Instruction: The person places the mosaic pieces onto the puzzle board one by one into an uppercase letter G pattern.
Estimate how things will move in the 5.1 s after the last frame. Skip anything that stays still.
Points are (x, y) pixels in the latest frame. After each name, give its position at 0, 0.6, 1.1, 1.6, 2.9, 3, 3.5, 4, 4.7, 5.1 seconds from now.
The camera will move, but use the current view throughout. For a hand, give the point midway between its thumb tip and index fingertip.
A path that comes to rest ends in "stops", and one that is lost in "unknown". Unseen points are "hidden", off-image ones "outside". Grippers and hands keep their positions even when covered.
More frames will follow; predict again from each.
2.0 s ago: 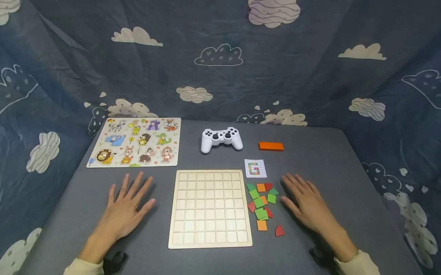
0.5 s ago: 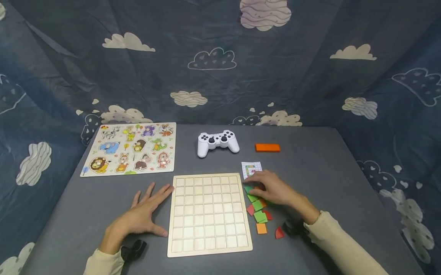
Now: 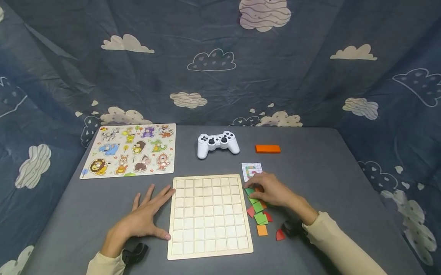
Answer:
dark green quarter-circle tile: (249, 191) (249, 189) (246, 189) (236, 189) (198, 191) (197, 191) (189, 192) stops
right hand: (252, 192) (252, 188) (250, 190) (242, 189) (205, 188) (204, 188) (196, 189) (196, 190) (195, 188) (201, 189)

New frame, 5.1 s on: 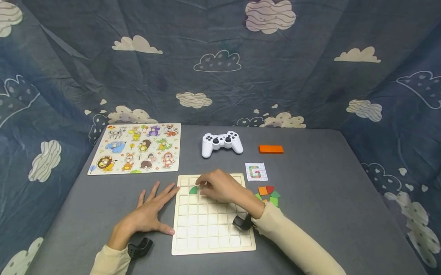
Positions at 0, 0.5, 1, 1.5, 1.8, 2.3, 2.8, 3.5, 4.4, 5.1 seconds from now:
light green square tile: (264, 217) (264, 217) (264, 217) (264, 217) (263, 217) (263, 216) (257, 213) (231, 201) (206, 190) (202, 190)
right hand: (205, 187) (226, 196) (258, 210) (268, 219) (269, 219) (268, 219) (262, 216) (237, 202) (213, 189) (211, 190)

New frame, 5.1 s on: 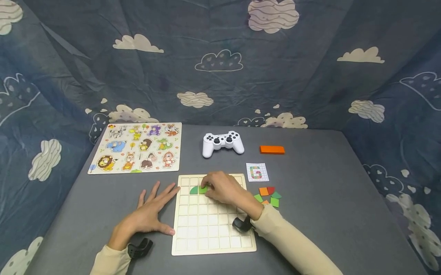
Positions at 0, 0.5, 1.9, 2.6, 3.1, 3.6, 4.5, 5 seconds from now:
orange square tile: (263, 191) (263, 191) (263, 191) (263, 191) (263, 191) (259, 189) (242, 187) (230, 186)
right hand: (211, 190) (211, 190) (266, 192) (269, 192) (268, 192) (264, 190) (246, 188) (235, 187)

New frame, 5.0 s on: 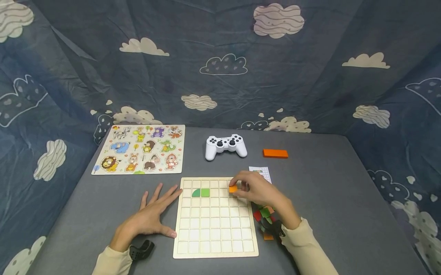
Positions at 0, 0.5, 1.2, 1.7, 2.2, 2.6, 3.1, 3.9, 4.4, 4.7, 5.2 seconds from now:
orange square tile: (233, 189) (226, 190) (218, 193) (216, 194) stops
right hand: (238, 190) (230, 191) (223, 193) (221, 194) (220, 193) (219, 193) (219, 194) (245, 196) (274, 198) (284, 199) (286, 199)

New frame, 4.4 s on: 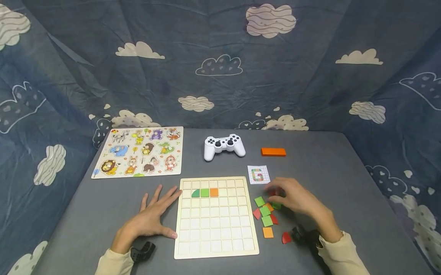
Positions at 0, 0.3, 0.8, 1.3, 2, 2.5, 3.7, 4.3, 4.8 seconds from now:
dark green quarter-circle tile: hidden (278, 197) (278, 197) (278, 197) (278, 193) (278, 190) (240, 189) (224, 191) (222, 192)
right hand: (273, 196) (283, 196) (284, 197) (284, 197) (283, 193) (283, 189) (244, 186) (229, 187) (226, 190)

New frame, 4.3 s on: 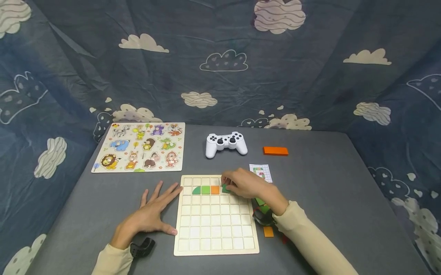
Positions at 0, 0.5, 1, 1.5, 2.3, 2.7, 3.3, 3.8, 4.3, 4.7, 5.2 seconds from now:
light green square tile: (260, 202) (260, 202) (260, 202) (260, 202) (260, 202) (261, 201) (260, 200) (259, 198) (259, 198) (258, 197) (248, 196)
right hand: (230, 185) (228, 188) (229, 187) (237, 188) (266, 197) (268, 199) (267, 199) (266, 198) (265, 199) (264, 198) (254, 197)

